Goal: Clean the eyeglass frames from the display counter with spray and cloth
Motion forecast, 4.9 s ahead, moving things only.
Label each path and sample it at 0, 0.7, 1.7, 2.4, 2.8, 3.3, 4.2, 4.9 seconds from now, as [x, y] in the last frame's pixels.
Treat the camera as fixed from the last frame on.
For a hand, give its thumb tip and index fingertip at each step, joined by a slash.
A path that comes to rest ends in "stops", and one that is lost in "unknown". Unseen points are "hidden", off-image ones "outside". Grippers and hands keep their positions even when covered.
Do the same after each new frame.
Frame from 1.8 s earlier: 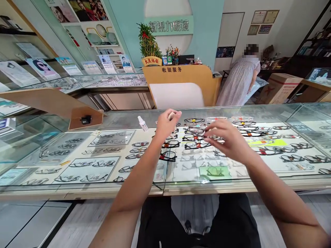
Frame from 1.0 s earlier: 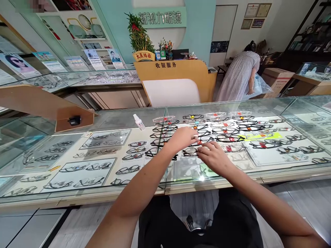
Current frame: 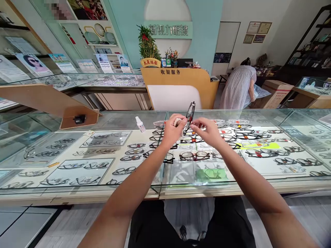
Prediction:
black square eyeglasses: [190, 118] [193, 117] [195, 121] [194, 120] [195, 121] [185, 112] [205, 116] [210, 115]
beige cleaning cloth: [177, 122] [182, 127] [186, 130] [184, 130] [183, 130] [177, 123] [179, 131] [165, 133]
left hand: [187, 120]/[186, 121] [193, 128]/[189, 123] [197, 132]/[192, 127] [195, 130]/[190, 127] [194, 131]/[191, 127] [188, 121]/[183, 117] [182, 124]/[180, 119] [154, 118]/[141, 114]
right hand: [192, 127]/[193, 129] [202, 119]/[200, 122] [201, 123]/[211, 106] [209, 126]/[210, 107] [210, 126]/[210, 109] [208, 128]/[201, 122] [201, 121]/[199, 126] [207, 118]/[203, 123]

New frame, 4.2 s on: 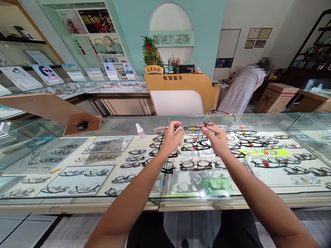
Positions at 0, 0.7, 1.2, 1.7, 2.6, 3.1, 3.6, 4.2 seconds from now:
black square eyeglasses: [205, 126] [210, 124] [212, 123] [208, 122] [197, 132] [198, 132] [193, 136] [200, 128]
beige cleaning cloth: [180, 138] [166, 141] stops
small white spray bottle: [140, 131] [140, 131] [134, 122] [188, 125] [180, 131] [185, 132] stops
left hand: [183, 131]/[181, 125] [155, 125]/[141, 121] [150, 121]/[139, 117] [187, 127]/[183, 117] [175, 119]/[183, 127] [180, 121]/[188, 128] [186, 127]/[185, 134] [188, 131]/[186, 133]
right hand: [202, 129]/[200, 134] [208, 125]/[205, 130] [210, 123]/[207, 130] [208, 125]/[203, 129] [199, 134]/[192, 136] [199, 133]/[193, 136] [194, 139]/[188, 143] [203, 129]/[196, 131]

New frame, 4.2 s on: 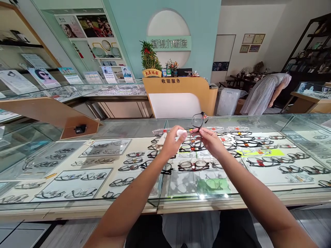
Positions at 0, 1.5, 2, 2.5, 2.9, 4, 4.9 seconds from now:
black square eyeglasses: [197, 130] [204, 125] [202, 125] [203, 126] [203, 126] [200, 127] [197, 129]
beige cleaning cloth: [164, 142] [164, 142] [164, 142] [164, 142] [165, 139] [190, 139] [193, 148]
small white spray bottle: [180, 134] [144, 133] stops
right hand: [199, 130]/[193, 133] [204, 126]/[199, 127] [204, 126]/[198, 127] [204, 127]/[199, 127] [204, 126]/[198, 127] [203, 127]/[196, 128] [200, 130]/[193, 132]

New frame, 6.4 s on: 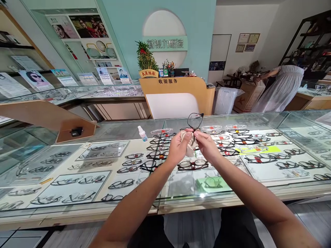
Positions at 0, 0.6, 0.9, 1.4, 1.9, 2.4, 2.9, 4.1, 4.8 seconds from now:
black square eyeglasses: [193, 129] [196, 128] [194, 129] [190, 135] [190, 137] [189, 143] [189, 144] [190, 141] [194, 133]
beige cleaning cloth: [189, 143] [192, 144] [189, 147] [179, 138] [180, 139] [181, 142] [182, 140] [181, 137] [178, 136]
left hand: [191, 132]/[192, 133] [196, 137]/[196, 136] [191, 132]/[193, 134] [177, 123]/[181, 128] [186, 133]/[184, 127] [182, 126]/[182, 136] [188, 132]/[184, 135] [192, 139]/[188, 131] [171, 120]/[179, 122]
right hand: [194, 133]/[188, 132] [198, 129]/[192, 129] [193, 133]/[189, 138] [192, 136]/[188, 140] [192, 138]/[187, 143] [187, 143]/[184, 151] [187, 143]/[185, 152] [191, 140]/[189, 147] [199, 132]/[194, 140]

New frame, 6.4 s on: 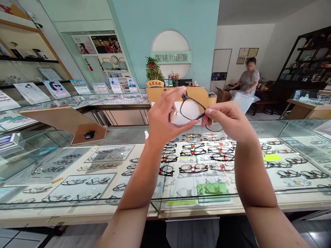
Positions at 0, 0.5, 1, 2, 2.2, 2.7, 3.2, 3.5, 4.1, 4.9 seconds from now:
black square eyeglasses: [204, 115] [184, 98] [185, 96] [192, 96] [192, 97] [192, 97] [190, 97] [189, 96] stops
beige cleaning cloth: [172, 114] [152, 110] [156, 109] [162, 109] [165, 110] [166, 109] [165, 109] [162, 107] [162, 107] [159, 106]
left hand: [199, 126]/[187, 94] [180, 108]/[158, 86] unknown
right hand: [204, 110]/[204, 127] [200, 114]/[207, 88] [203, 107]/[208, 89] [210, 107]/[211, 92] [210, 107]/[211, 92] [209, 107]/[208, 94] [205, 105]/[204, 96] [204, 107]/[203, 96] [202, 107]/[201, 99] [201, 106]/[202, 94]

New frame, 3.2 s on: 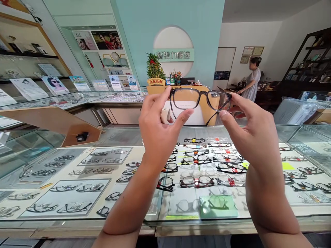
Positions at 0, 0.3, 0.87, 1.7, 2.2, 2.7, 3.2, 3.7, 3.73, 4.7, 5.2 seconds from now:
black square eyeglasses: [202, 99] [199, 99] [198, 98] [196, 97] [193, 95] [193, 95] [195, 96] [199, 99] stops
beige cleaning cloth: [166, 116] [163, 113] [161, 113] [158, 111] [163, 110] [164, 110] [162, 116] [163, 118] [163, 118] [168, 117] [166, 116]
left hand: [195, 112]/[177, 89] [191, 109]/[172, 88] [191, 112]/[170, 85] [187, 110]/[167, 83] [188, 109]/[168, 83] [189, 109]/[169, 84] [193, 112]/[156, 82] [195, 115]/[160, 84] [195, 115]/[160, 84] [198, 114]/[167, 83] [196, 115]/[167, 83]
right hand: [223, 112]/[220, 98] [220, 114]/[219, 99] [217, 113]/[215, 102] [216, 113]/[217, 96] [215, 113]/[229, 82] [214, 116]/[229, 81] [225, 106]/[228, 84] [241, 95]/[233, 91] [241, 95]/[233, 90] [234, 94]/[228, 92] [236, 93]/[229, 95]

